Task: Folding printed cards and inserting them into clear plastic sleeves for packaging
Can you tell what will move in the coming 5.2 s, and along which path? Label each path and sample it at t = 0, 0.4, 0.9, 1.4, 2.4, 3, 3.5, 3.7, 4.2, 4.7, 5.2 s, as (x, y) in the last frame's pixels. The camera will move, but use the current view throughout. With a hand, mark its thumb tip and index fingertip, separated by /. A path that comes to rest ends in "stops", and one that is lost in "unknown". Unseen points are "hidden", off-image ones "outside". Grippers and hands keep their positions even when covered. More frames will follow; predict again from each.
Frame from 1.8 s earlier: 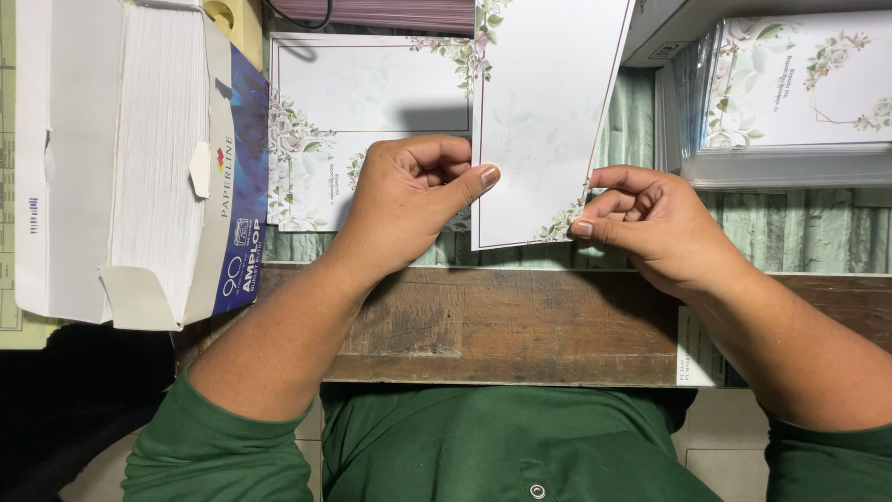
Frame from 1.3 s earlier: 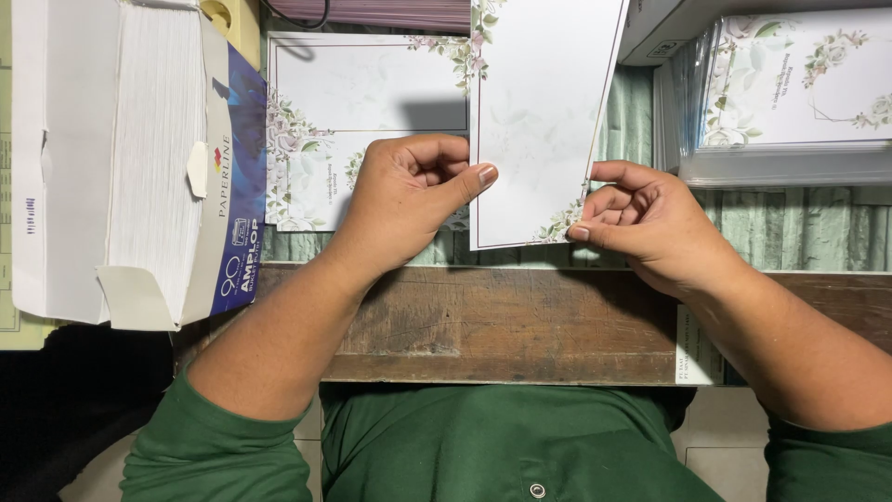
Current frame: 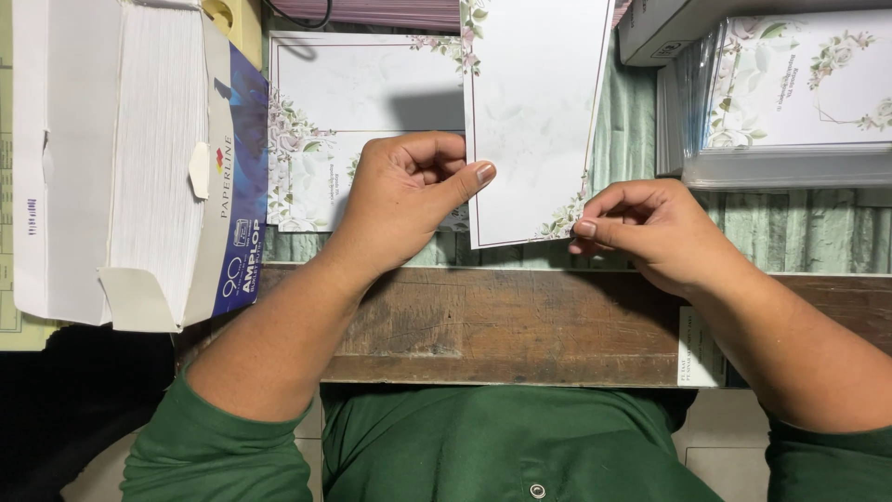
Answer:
floral invitation card: (532, 100) (536, 104) (534, 104) (552, 118) (559, 125) (569, 165) (566, 221) (559, 233) (556, 237) (560, 247) (575, 222)
clear plastic sleeve: hidden hidden hidden hidden hidden hidden hidden hidden hidden (718, 6) (567, 193)
left hand: (485, 172)/(480, 167) (485, 173)/(479, 170) (487, 175)/(482, 170) (504, 190)/(488, 197) (506, 193)/(491, 202) (513, 223)/(515, 211) (500, 129)/(502, 114) (494, 34)/outside outside (673, 51)/(682, 49) (509, 150)/(509, 164)
right hand: (581, 230)/(579, 218) (580, 232)/(581, 227) (586, 228)/(585, 209) (594, 220)/(601, 228) (592, 208)/(599, 211) (602, 205)/(603, 186) (597, 238)/(594, 198) (591, 250)/(578, 191) (587, 250)/(574, 190) (586, 252)/(591, 225) (596, 239)/(590, 185)

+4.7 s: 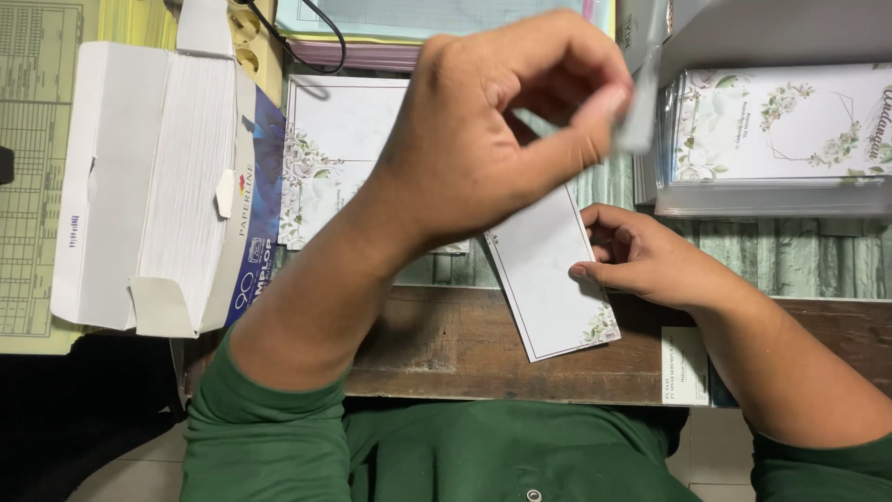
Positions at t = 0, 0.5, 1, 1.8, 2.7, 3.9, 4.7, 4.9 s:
floral invitation card: (548, 268) (561, 244) (566, 234) (754, 151) (675, 137) (653, 161) (642, 158) (635, 164)
clear plastic sleeve: (644, 70) (549, 216) (523, 217) (528, 208) (527, 226) (592, 217) (643, 150) (639, 152)
left hand: (613, 101)/(621, 100) (497, 178)/(498, 190) (499, 179)/(480, 198) (496, 189)/(495, 175) (516, 213)/(520, 200) (553, 200)/(556, 171) (618, 127)/(619, 83) (621, 123)/(621, 83)
right hand: (572, 272)/(576, 247) (581, 260)/(574, 211) (586, 245)/(579, 201) (785, 169)/(827, 100) (668, 182)/(691, 158) (716, 167)/(800, 95) (769, 132)/(765, 109) (750, 159)/(723, 131)

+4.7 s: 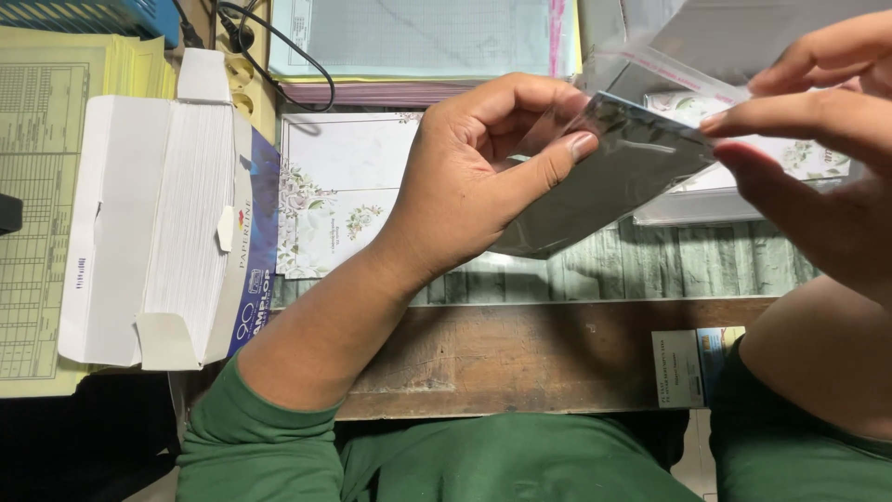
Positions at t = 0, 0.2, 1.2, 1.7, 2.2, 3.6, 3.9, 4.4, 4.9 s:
floral invitation card: (613, 174) (607, 179) (612, 174) (630, 161) (651, 119) hidden (765, 129) (761, 135) (743, 133)
clear plastic sleeve: (613, 167) (609, 168) (618, 161) (643, 148) (662, 111) hidden (765, 129) (761, 135) (743, 133)
left hand: (588, 148)/(585, 111) (590, 145)/(586, 111) (566, 174)/(577, 105) (555, 167)/(557, 169) (558, 199)/(589, 169) (577, 209)/(579, 158) (569, 226)/(576, 181) (454, 247)/(457, 204) (424, 285)/(434, 224)
right hand: (724, 145)/(718, 125) (711, 170)/(683, 147) (723, 127)/(713, 117) (771, 100)/(770, 75) (731, 161)/(805, 47) unknown

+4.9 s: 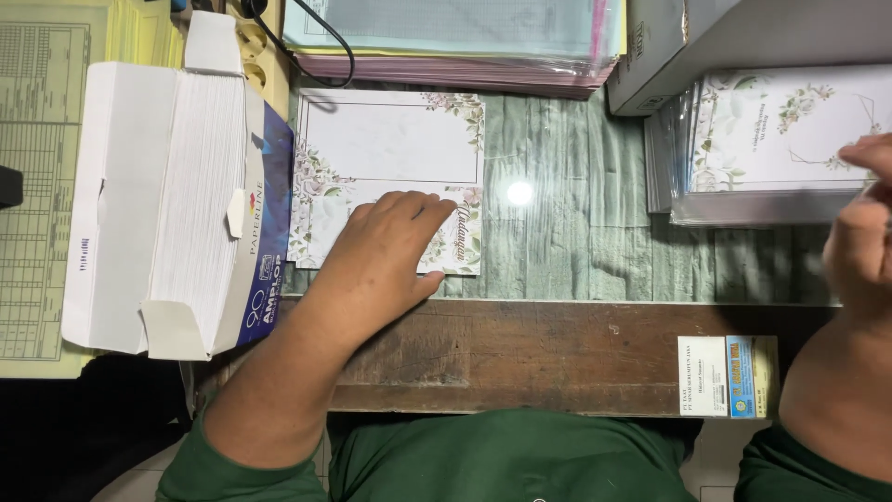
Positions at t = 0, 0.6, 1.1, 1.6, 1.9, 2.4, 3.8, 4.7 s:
floral invitation card: (389, 180) (522, 164) (550, 228) (548, 272) (549, 273) (559, 282) (551, 303) (549, 308)
left hand: (436, 278)/(450, 214) (455, 249)/(454, 211) (472, 200)/(442, 149) (497, 226)/(515, 189) (510, 230)/(492, 262) (518, 240)/(495, 251) (521, 247)/(518, 229) (515, 240)/(508, 225)

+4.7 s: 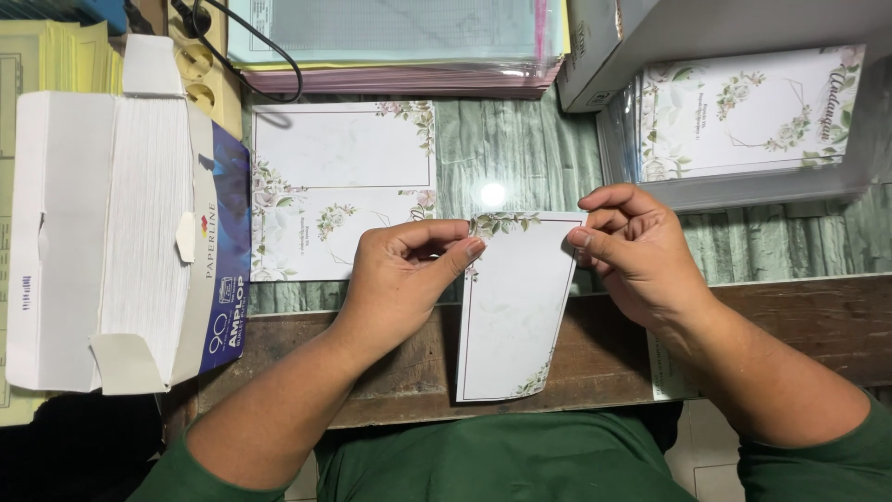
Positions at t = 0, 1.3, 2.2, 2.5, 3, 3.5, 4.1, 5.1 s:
floral invitation card: (516, 307) (512, 307) (508, 291) (505, 290) (502, 276) (494, 266) (491, 254) (503, 268)
left hand: (477, 243)/(470, 228) (477, 241)/(471, 227) (467, 228)/(461, 215) (465, 223)/(457, 210) (457, 215)/(450, 204) (447, 206)/(439, 199) (439, 198)/(434, 194) (452, 210)/(447, 201)
right hand: (575, 230)/(588, 201) (552, 253)/(560, 216) (558, 253)/(564, 223) (558, 252)/(560, 221) (526, 275)/(531, 244) (541, 266)/(547, 233) (535, 258)/(525, 238) (542, 261)/(550, 243)

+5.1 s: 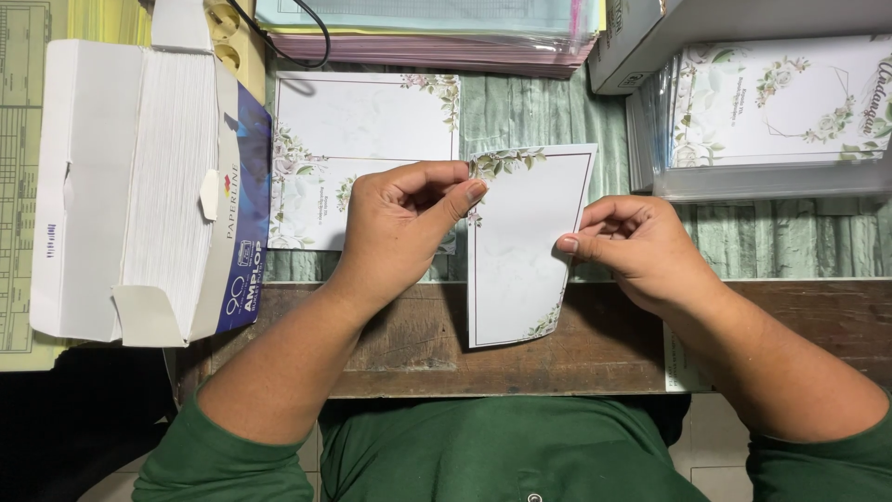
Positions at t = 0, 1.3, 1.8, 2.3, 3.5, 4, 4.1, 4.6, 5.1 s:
floral invitation card: (524, 247) (547, 199) (539, 192) (538, 189) (523, 173) stops
left hand: (479, 182)/(474, 174) (494, 220)/(489, 193) (486, 214)/(481, 185) (488, 210)/(480, 183) (473, 197)/(464, 167) (463, 191)/(453, 159) stops
right hand: (562, 244)/(571, 226) (574, 233)/(586, 208) (581, 223)/(575, 185) (550, 252)/(558, 222) (559, 252)/(563, 221) (573, 239)/(571, 200) (575, 237)/(569, 208) (573, 232)/(579, 203) (551, 247)/(558, 212)

